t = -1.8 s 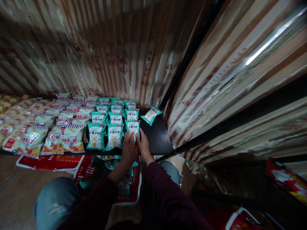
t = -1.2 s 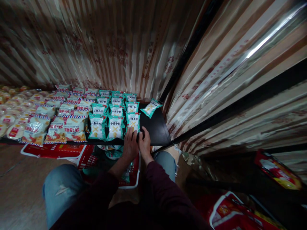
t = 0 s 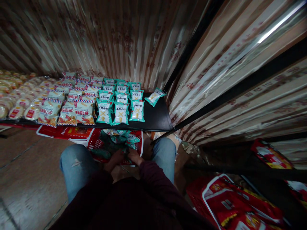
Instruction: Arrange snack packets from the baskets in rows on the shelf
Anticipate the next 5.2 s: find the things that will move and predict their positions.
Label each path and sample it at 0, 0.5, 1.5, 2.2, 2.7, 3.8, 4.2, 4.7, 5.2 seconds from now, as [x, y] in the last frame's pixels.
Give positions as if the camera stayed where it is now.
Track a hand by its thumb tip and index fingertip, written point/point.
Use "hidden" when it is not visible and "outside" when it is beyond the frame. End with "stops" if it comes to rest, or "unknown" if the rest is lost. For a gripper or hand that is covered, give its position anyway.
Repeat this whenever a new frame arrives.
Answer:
teal and white snack packet: [125, 151] [121, 151] [127, 146] [131, 147] [133, 145] [133, 144] [139, 144] [142, 144] [142, 143]
left hand: [124, 153]/[125, 151] [120, 148]/[120, 148] [121, 134]/[123, 133] [128, 142]/[127, 142] [131, 143]/[132, 141] [130, 145]/[130, 141] [131, 147]/[133, 143] [134, 149]/[135, 145] [136, 149]/[137, 145]
right hand: [127, 154]/[125, 152] [129, 150]/[126, 147] [130, 149]/[128, 147] [133, 146]/[131, 145] [136, 145]/[134, 144] [139, 144]/[138, 142] [141, 146]/[138, 139] [142, 145]/[141, 141] [143, 144]/[141, 139]

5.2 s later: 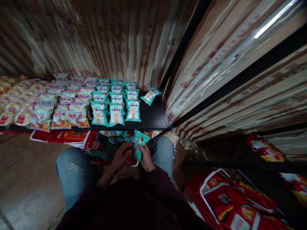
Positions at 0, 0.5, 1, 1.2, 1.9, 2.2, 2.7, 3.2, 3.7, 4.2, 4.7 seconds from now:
teal and white snack packet: [139, 144] [130, 145] [131, 139] [133, 135] [135, 117] [134, 117] [133, 114] stops
left hand: [132, 151]/[133, 146] [134, 154]/[128, 144] [128, 145]/[125, 138] [129, 142]/[126, 135] [132, 125]/[132, 115] [134, 125]/[133, 115] [134, 122]/[132, 113] [134, 120]/[132, 110] [138, 118]/[138, 108] stops
right hand: [139, 144]/[138, 140] [137, 147]/[136, 141] [136, 146]/[137, 138] [137, 142]/[138, 135] [140, 121]/[141, 116] [139, 120]/[141, 115] [135, 114]/[138, 108] [137, 113]/[140, 106] unknown

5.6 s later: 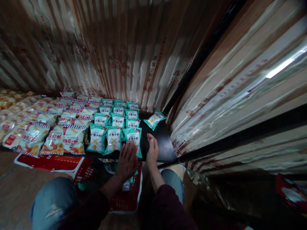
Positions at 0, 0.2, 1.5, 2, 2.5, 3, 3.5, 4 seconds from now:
teal and white snack packet: hidden hidden [125, 175] [118, 183] [119, 182] [121, 186] [124, 193] [132, 182]
left hand: [136, 156]/[138, 146] [133, 174]/[138, 165] [120, 179]/[121, 179] unknown
right hand: [153, 138]/[148, 133] [149, 158]/[145, 153] [128, 184]/[124, 182] [124, 189]/[120, 180] [128, 181]/[125, 176] [123, 190]/[124, 183] [127, 195]/[125, 185] [135, 186]/[133, 178]

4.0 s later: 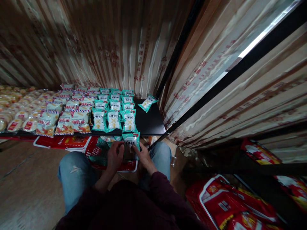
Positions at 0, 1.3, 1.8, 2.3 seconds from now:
teal and white snack packet: [131, 144] [125, 153] [125, 154] [128, 153]
left hand: [123, 145]/[124, 143] [126, 149]/[125, 147] [126, 151]/[125, 149] [128, 150]/[127, 147]

